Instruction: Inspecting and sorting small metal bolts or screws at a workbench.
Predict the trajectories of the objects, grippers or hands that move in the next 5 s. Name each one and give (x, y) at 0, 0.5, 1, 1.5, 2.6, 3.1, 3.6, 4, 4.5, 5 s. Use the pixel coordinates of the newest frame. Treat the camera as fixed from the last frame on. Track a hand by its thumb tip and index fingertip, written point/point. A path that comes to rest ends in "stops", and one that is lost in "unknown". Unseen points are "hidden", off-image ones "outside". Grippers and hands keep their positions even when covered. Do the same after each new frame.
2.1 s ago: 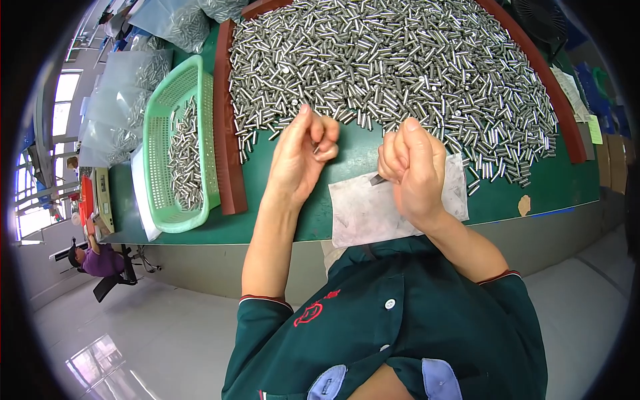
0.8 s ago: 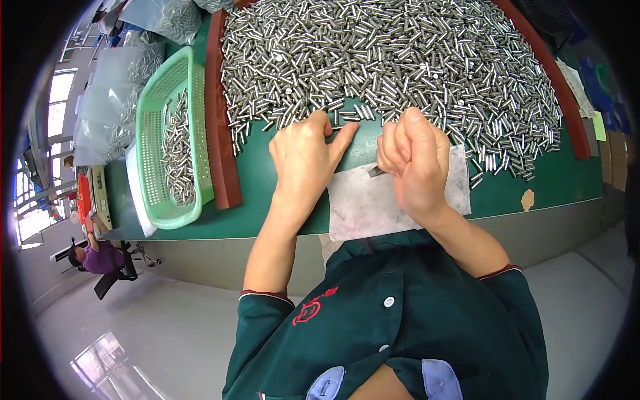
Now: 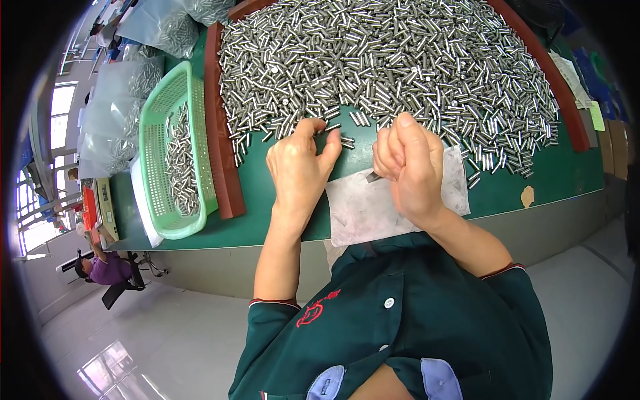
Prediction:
small steel pins: hidden hidden (326, 124) (329, 124) (323, 120) (327, 156) (352, 181) (350, 183) (355, 179) (355, 180)
left hand: (327, 134)/(316, 133) (329, 133)/(323, 134) (329, 131)/(326, 126) (327, 129)/(325, 122) (310, 118)/(333, 116) (321, 146)/(334, 154) (351, 195)/(346, 179) (346, 191)/(341, 183) stops

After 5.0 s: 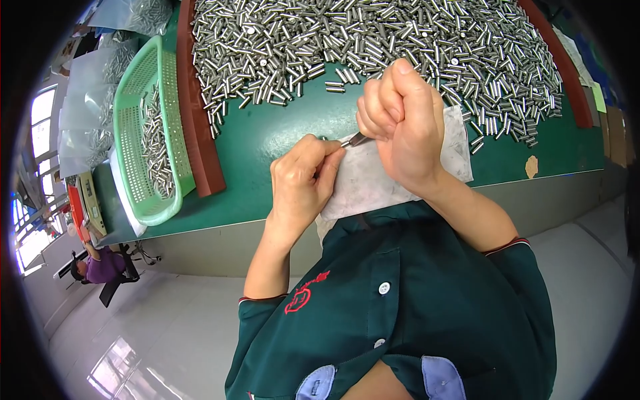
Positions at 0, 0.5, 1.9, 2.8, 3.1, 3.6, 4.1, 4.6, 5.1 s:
flat metal scraper blade: (358, 138) hidden (388, 127) (387, 127) (387, 127) (389, 128) (390, 128) (389, 129) (383, 126)
small steel pins: (344, 144) (343, 145) (306, 97) hidden hidden hidden hidden hidden hidden
small steel pins: (335, 87) (335, 87) (335, 87) (335, 87) (335, 87) (331, 83) (326, 79) (322, 76) (329, 79)
left hand: (335, 152)/(332, 151) (335, 154)/(333, 153) (293, 106)/(293, 110) (308, 106)/(308, 108) (323, 83)/(307, 114) (336, 87)/(315, 99) (325, 91)/(319, 93) (324, 81)/(319, 87) (326, 86)/(334, 76)
right hand: (395, 64)/(397, 116) (367, 83)/(373, 133) (429, 69)/(423, 119) (425, 71)/(426, 118) (422, 69)/(424, 116) unknown

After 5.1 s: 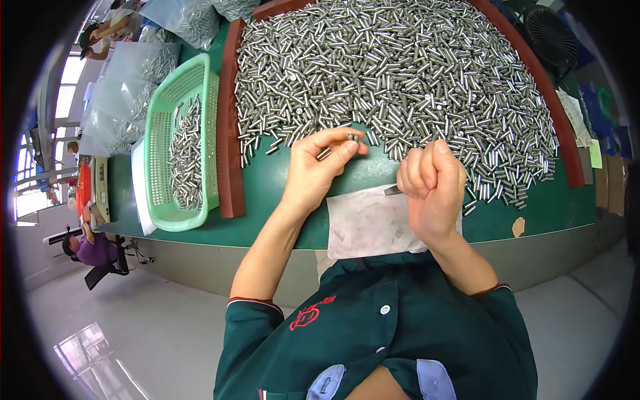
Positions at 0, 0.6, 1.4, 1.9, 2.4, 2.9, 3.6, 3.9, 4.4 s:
flat metal scraper blade: (392, 190) (393, 191) (393, 191) (393, 191) (392, 190) (393, 192) (384, 200) (375, 204) (371, 204)
small steel pins: (353, 138) (358, 146) (357, 141) (353, 137) (349, 137) (343, 144) (357, 201) stops
left hand: (351, 145)/(358, 137) (358, 153)/(358, 146) (356, 147)/(362, 140) (350, 143)/(362, 137) (337, 133)/(362, 135) (332, 137)/(350, 148) (351, 211)/(351, 200) (353, 208)/(348, 208) (352, 207)/(347, 208)
right hand: (435, 143)/(432, 185) (437, 143)/(431, 186) (435, 141)/(430, 184) (436, 141)/(430, 184) (437, 140)/(431, 183) (437, 143)/(431, 186) (425, 146)/(422, 190) (416, 146)/(412, 188) (417, 146)/(410, 188)

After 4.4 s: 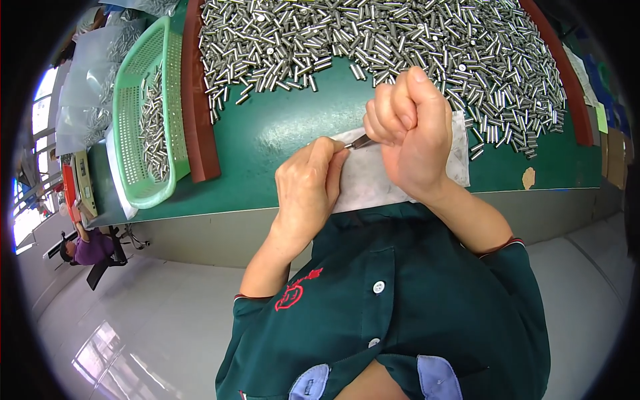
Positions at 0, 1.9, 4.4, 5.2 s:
flat metal scraper blade: (361, 142) (383, 132) hidden (368, 148)
small steel pins: (347, 146) (310, 121) (328, 104) (343, 153)
left hand: (340, 153)/(333, 154) (301, 123)/(314, 109) (328, 110)/(326, 106) (343, 159)/(334, 155)
right hand: (414, 70)/(409, 121) (449, 75)/(438, 123) unknown

